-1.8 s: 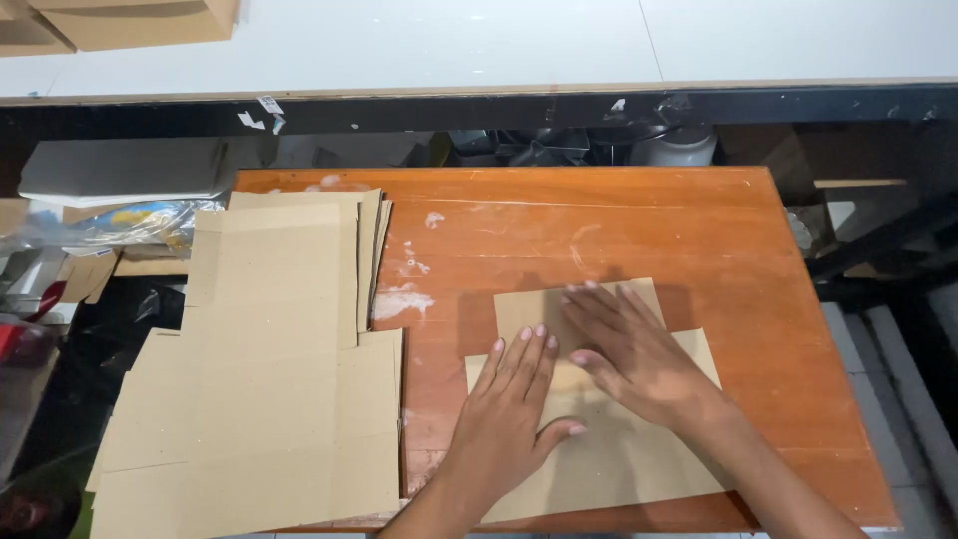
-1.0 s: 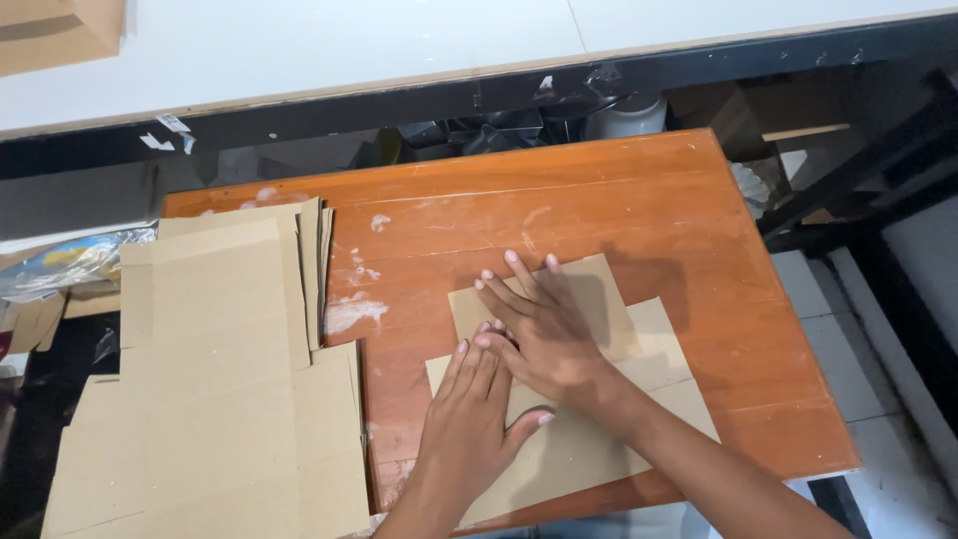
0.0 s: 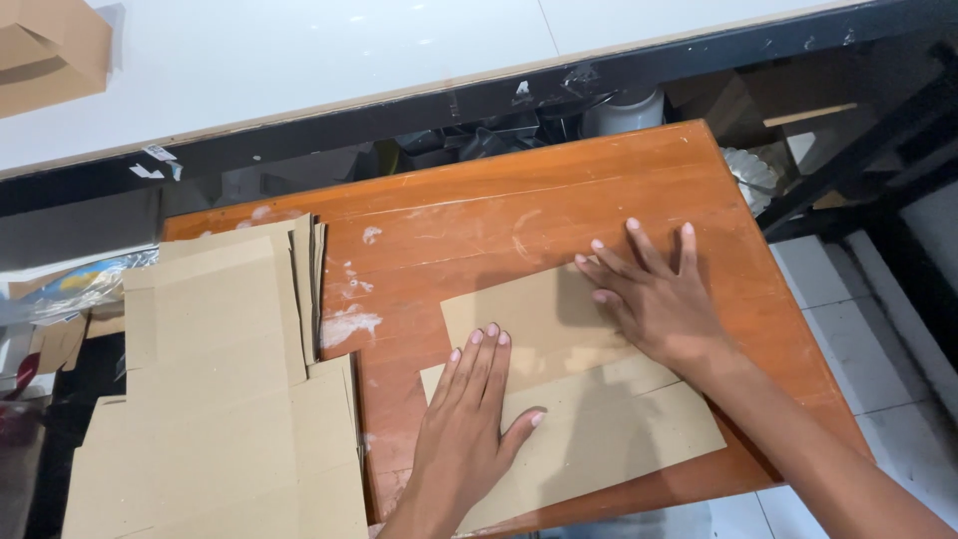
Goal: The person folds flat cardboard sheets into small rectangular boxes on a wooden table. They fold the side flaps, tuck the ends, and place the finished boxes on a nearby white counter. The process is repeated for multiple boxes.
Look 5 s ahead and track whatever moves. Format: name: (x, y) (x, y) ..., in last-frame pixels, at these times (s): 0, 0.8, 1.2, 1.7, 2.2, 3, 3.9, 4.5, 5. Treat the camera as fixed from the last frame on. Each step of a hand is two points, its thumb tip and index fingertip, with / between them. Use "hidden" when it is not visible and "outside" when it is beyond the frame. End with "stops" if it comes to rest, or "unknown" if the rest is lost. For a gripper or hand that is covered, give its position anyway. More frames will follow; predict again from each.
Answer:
brown cardboard box blank: (569, 382) (533, 354) (525, 340) (518, 330) (513, 319) (518, 316) (509, 322) (516, 317) (524, 313)
left hand: (540, 411)/(505, 339) (496, 532)/(463, 450) (489, 518)/(458, 460) (561, 522)/(526, 452) (546, 513)/(533, 473) (538, 517)/(540, 472) (489, 453)/(433, 382) (571, 472)/(519, 400) (574, 469)/(525, 398)
right hand: (593, 299)/(575, 259) (569, 215)/(546, 187) (509, 322)/(493, 272) (488, 411)/(479, 317) (480, 437)/(467, 340) (476, 430)/(465, 326) (491, 362)/(485, 308) (457, 377)/(454, 279) (465, 373)/(446, 264)

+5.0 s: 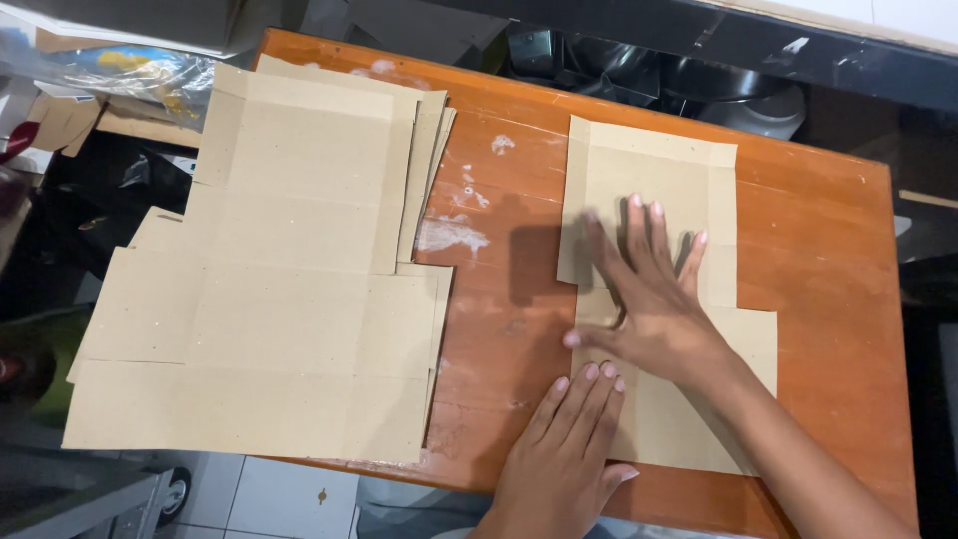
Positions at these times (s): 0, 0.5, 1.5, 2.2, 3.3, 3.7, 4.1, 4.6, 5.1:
brown cardboard box blank: (656, 296) (655, 295) (663, 332) (659, 324) (666, 349) (675, 361) (663, 350) (661, 351) (655, 342)
left hand: (637, 467)/(619, 382) (636, 465)/(618, 383) (637, 394)/(607, 317) (636, 399)/(605, 319) (633, 352)/(575, 264) (655, 351)/(619, 273) (646, 358)/(615, 280) (646, 357)/(617, 280) (594, 214)/(556, 175)
right hand: (563, 333)/(589, 211) (557, 336)/(589, 202) (577, 287)/(618, 188) (568, 264)/(600, 161) (686, 186)/(681, 159) (633, 218)/(679, 149) (586, 189)/(650, 95) (586, 177)/(649, 84) (726, 120)/(705, 104)

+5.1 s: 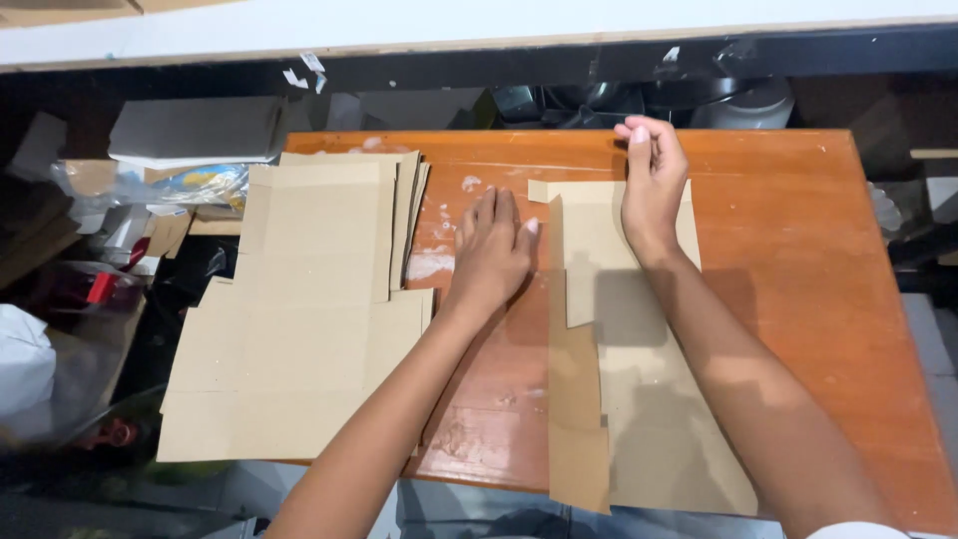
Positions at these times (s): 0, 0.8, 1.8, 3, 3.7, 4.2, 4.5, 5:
left hand: (545, 225)/(516, 199) (580, 260)/(565, 219) (592, 257)/(567, 202) stops
right hand: (644, 126)/(626, 117) (552, 195)/(568, 141) (680, 193)/(698, 166) (638, 178)/(684, 125) (698, 211)/(684, 200) (656, 199)/(694, 141) (652, 234)/(691, 144) (657, 262)/(693, 165)

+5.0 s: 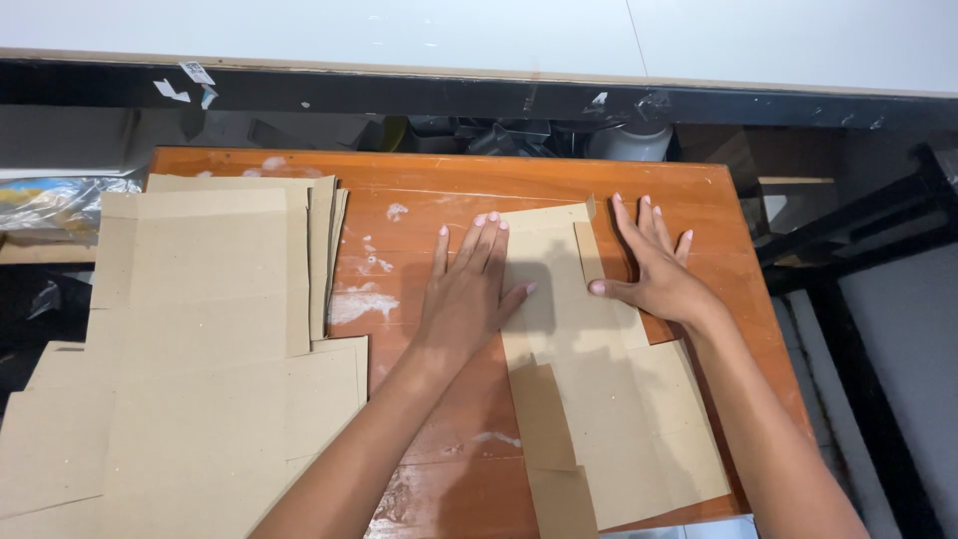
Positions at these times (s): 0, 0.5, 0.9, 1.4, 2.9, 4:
brown cardboard box blank: (581, 353) (581, 354) (580, 356) (577, 361) (575, 360) (558, 349)
left hand: (532, 285)/(503, 227) (534, 281)/(504, 229) (536, 283)/(511, 225) (585, 357)/(596, 329) (579, 350)/(587, 330) (608, 414)/(593, 395)
right hand: (589, 288)/(616, 196) (585, 306)/(617, 206) (626, 331)/(614, 301) (610, 315)/(632, 275) (669, 403)/(664, 365) (615, 370)/(651, 296)

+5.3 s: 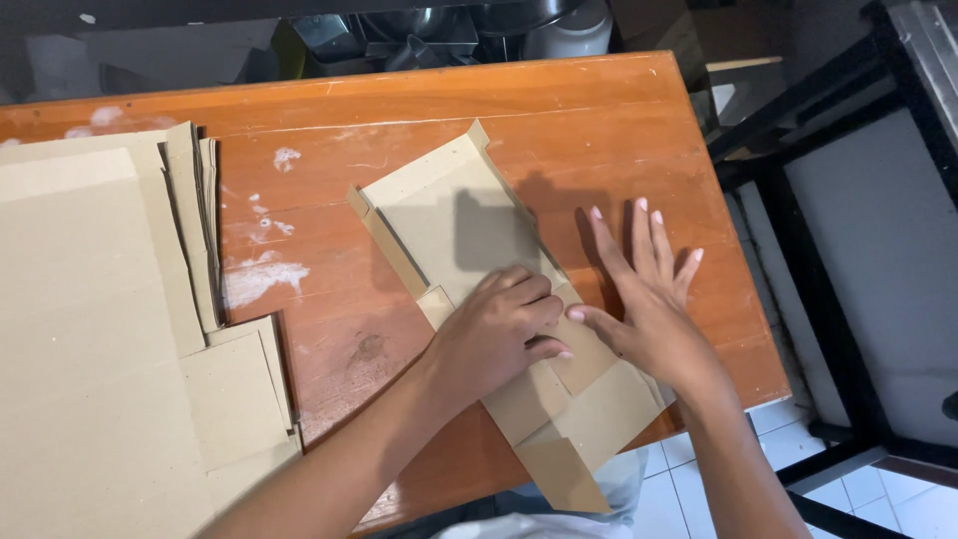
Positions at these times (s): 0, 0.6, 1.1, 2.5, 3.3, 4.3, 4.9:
brown cardboard box blank: (501, 292) (494, 271) (491, 271) (499, 273) (512, 291) (517, 294) (515, 284)
left hand: (569, 354)/(555, 320) (539, 299)/(536, 308) (572, 358)/(560, 323) (567, 356)/(560, 330) (519, 441)/(553, 375) (535, 507)/(469, 428) (531, 513)/(466, 430)
right hand: (571, 308)/(596, 214) (650, 389)/(689, 326) (592, 391)/(590, 370) (621, 391)/(657, 291) (645, 467)/(571, 307) (663, 453)/(601, 308) (671, 438)/(627, 302)

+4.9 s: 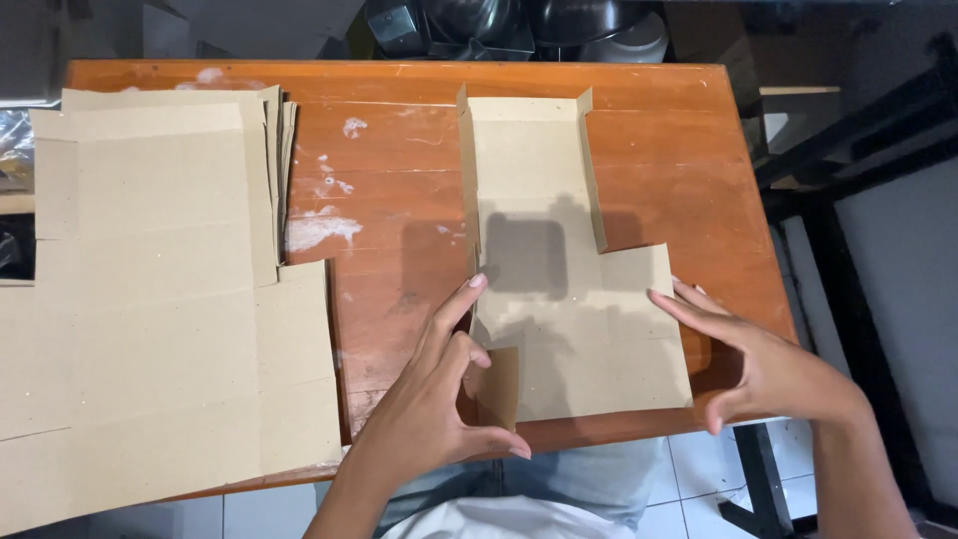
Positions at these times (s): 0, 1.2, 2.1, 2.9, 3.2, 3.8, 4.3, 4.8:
brown cardboard box blank: (542, 255) (553, 274) (549, 269) (560, 218) (557, 216) (554, 239) (548, 226) (556, 278)
left hand: (533, 456)/(481, 379) (491, 396)/(486, 367) (485, 354)/(449, 256) (505, 286)/(458, 196) (504, 297)/(463, 208) (486, 302)/(466, 204) (503, 279)/(467, 220) (494, 267)/(491, 249)
right hand: (677, 422)/(648, 291) (664, 370)/(651, 358) (651, 470)/(691, 320) (644, 295)/(642, 243) (606, 256)/(602, 251) (627, 282)/(620, 238) (616, 256)/(616, 222) (611, 250)/(603, 256)

